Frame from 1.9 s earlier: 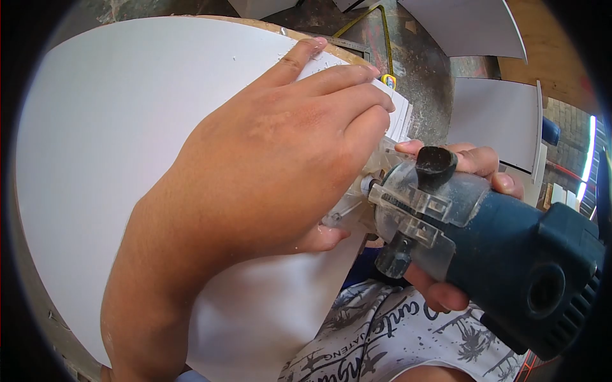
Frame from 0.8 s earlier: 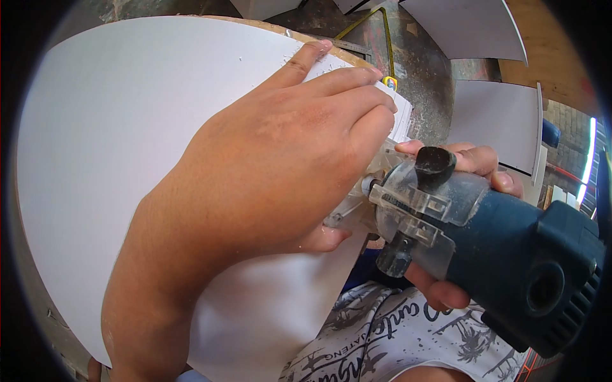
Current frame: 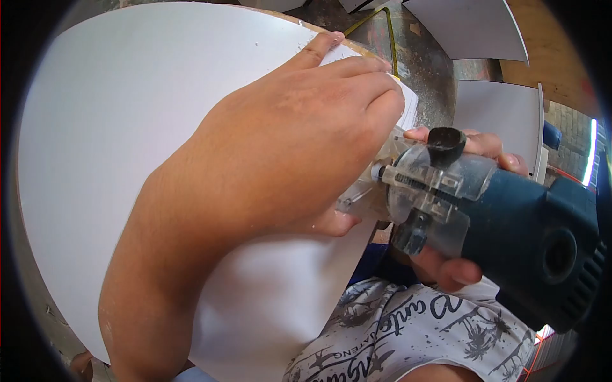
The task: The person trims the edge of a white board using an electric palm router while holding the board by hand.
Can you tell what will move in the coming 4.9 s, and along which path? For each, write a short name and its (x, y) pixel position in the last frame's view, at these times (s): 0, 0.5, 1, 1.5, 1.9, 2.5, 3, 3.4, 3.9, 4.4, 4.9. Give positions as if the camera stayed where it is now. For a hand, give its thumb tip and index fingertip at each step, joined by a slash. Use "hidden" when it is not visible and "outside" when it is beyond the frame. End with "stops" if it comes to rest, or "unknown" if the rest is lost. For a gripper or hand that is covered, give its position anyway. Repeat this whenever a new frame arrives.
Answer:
teal electric palm router: (483, 213) (485, 191) (489, 165) (491, 153) (484, 156) (488, 172) (488, 162) (491, 155) (494, 148) (493, 155) (496, 159)
left hand: (341, 177)/(377, 115) (343, 165)/(370, 101) (349, 152)/(368, 90) (352, 150)/(378, 79) (342, 152)/(386, 82) (353, 157)/(368, 96) (359, 152)/(378, 85) (353, 150)/(397, 80) (375, 150)/(383, 65) (373, 157)/(383, 72) (382, 155)/(386, 69)
right hand: (456, 290)/(507, 142) (472, 243)/(511, 125) (486, 209)/(504, 101) (482, 193)/(501, 93) (470, 189)/(500, 100) (488, 214)/(502, 104) (487, 197)/(497, 99) (497, 184)/(495, 91) (500, 177)/(500, 88) (501, 184)/(500, 93) (507, 191)/(502, 96)

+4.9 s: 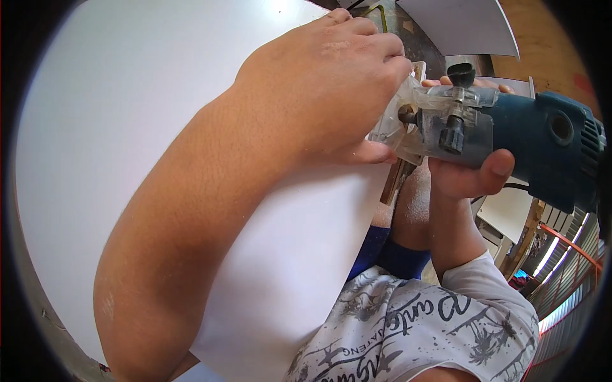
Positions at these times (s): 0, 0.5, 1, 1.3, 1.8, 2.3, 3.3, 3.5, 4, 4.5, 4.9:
teal electric palm router: (495, 131) (494, 126) (494, 117) (493, 109) (490, 99) (488, 86) (486, 66) (487, 71) (489, 109) (490, 111) (489, 99)
left hand: (394, 130)/(395, 54) (397, 124)/(397, 50) (397, 123)/(397, 51) (396, 115)/(397, 46) (398, 113)/(402, 46) (398, 104)/(396, 47) (402, 85)/(397, 36) (399, 89)/(396, 40) (399, 119)/(412, 52) (396, 131)/(408, 58) (394, 115)/(401, 49)
right hand: (507, 158)/(495, 80) (509, 153)/(496, 76) (504, 137)/(497, 76) (492, 123)/(492, 71) (498, 111)/(487, 62) (502, 102)/(484, 53) (500, 81)/(478, 46) (502, 89)/(484, 48) (475, 113)/(486, 77) (473, 119)/(488, 77) (478, 109)/(486, 67)

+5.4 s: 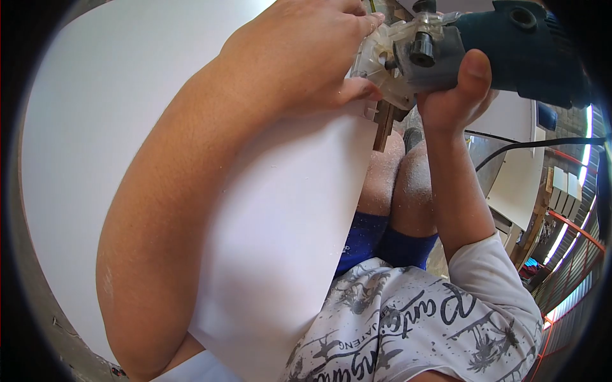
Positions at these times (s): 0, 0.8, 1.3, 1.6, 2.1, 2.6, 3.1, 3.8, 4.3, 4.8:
teal electric palm router: (467, 49) (463, 35) (464, 34) (464, 30) (460, 26) (462, 24) (459, 21) (457, 23) (465, 13) (462, 18)
left hand: (366, 74)/(365, 10) (379, 70)/(364, 15) (377, 67)/(364, 14) (378, 64)/(366, 12) (382, 63)/(371, 14) (378, 57)/(374, 7) (377, 57)/(374, 9) (381, 61)/(380, 14) (383, 47)/(380, 3) (375, 54)/(375, 5)
right hand: (478, 56)/(456, 27) (476, 38)/(468, 13) (482, 47)/(469, 9) (476, 37)/(468, 6) (476, 30)/(459, 11) (466, 22)/(454, 2) (462, 24)/(457, 2) (459, 24)/(455, 4) (471, 8)/outside (458, 23)/(450, 1)

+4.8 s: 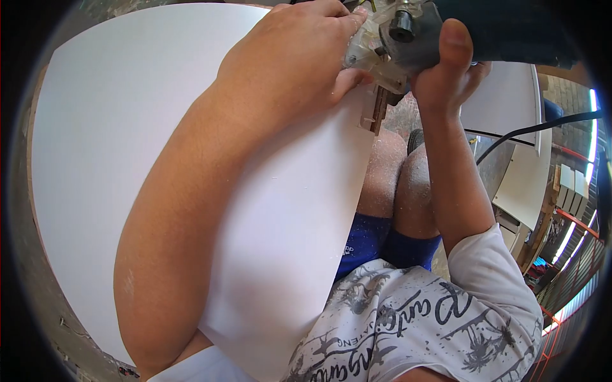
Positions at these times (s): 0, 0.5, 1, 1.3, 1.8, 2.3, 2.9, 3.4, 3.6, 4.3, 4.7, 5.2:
teal electric palm router: (451, 28) (465, 30) (464, 87) (459, 83) (454, 67) (449, 54) (447, 37) stops
left hand: (366, 70)/(365, 21) (370, 68)/(365, 15) (351, 112)/(385, 50) (340, 106)/(383, 45) (356, 109)/(374, 41) (357, 97)/(371, 35) (358, 77)/(372, 24) (362, 78)/(376, 20) (355, 69)/(371, 18) (363, 79)/(382, 21) (366, 75)/(379, 21) (355, 73)/(375, 17)
right hand: (447, 33)/(442, 8) (465, 38)/(464, 18) (443, 89)/(468, 53) (439, 89)/(462, 54) (454, 76)/(457, 41) (451, 66)/(453, 31) (447, 48)/(450, 15) (450, 46)/(452, 12) (452, 45)/(452, 11) (455, 45)/(447, 10) (459, 44)/(448, 11) (454, 45)/(450, 12)

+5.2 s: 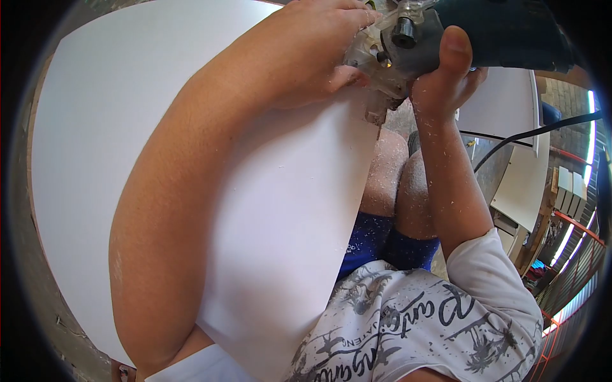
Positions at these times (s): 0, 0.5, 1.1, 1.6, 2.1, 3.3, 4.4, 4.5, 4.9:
teal electric palm router: (453, 33) (452, 33) (454, 32) (465, 54) (462, 44) (455, 81) (454, 74) stops
left hand: (361, 67)/(380, 14) (358, 66)/(379, 16) (363, 62)/(380, 4) (368, 86)/(376, 12) (373, 74)/(381, 5) (346, 112)/(379, 47) (346, 128)/(379, 60) (344, 127)/(378, 58) (347, 125)/(385, 50)
right hand: (455, 40)/(451, 11) (454, 37)/(449, 11) (457, 27)/(451, 10) (465, 59)/(460, 33) (469, 50)/(453, 17) (450, 90)/(457, 46) (452, 78)/(445, 39) (451, 77)/(442, 38) (450, 79)/(449, 45)

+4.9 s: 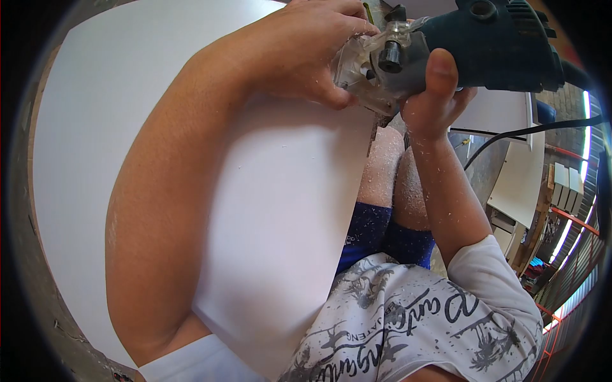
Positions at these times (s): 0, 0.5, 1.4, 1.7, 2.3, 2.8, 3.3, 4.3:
teal electric palm router: (443, 53) (447, 53) (441, 24) (448, 58) (440, 46) (440, 19) (455, 63) (447, 88)
left hand: (346, 104)/(379, 38) (350, 85)/(372, 30) (361, 65)/(373, 17) (353, 91)/(377, 34) (346, 85)/(381, 27) (360, 50)/outside (346, 55)/(379, 10) (340, 40)/(375, 3)
right hand: (439, 60)/(438, 33) (442, 58)/(443, 30) (442, 22)/(431, 6) (444, 61)/(448, 34) (440, 49)/(437, 24) (441, 11)/outside (451, 67)/(454, 40) (426, 103)/(446, 54)

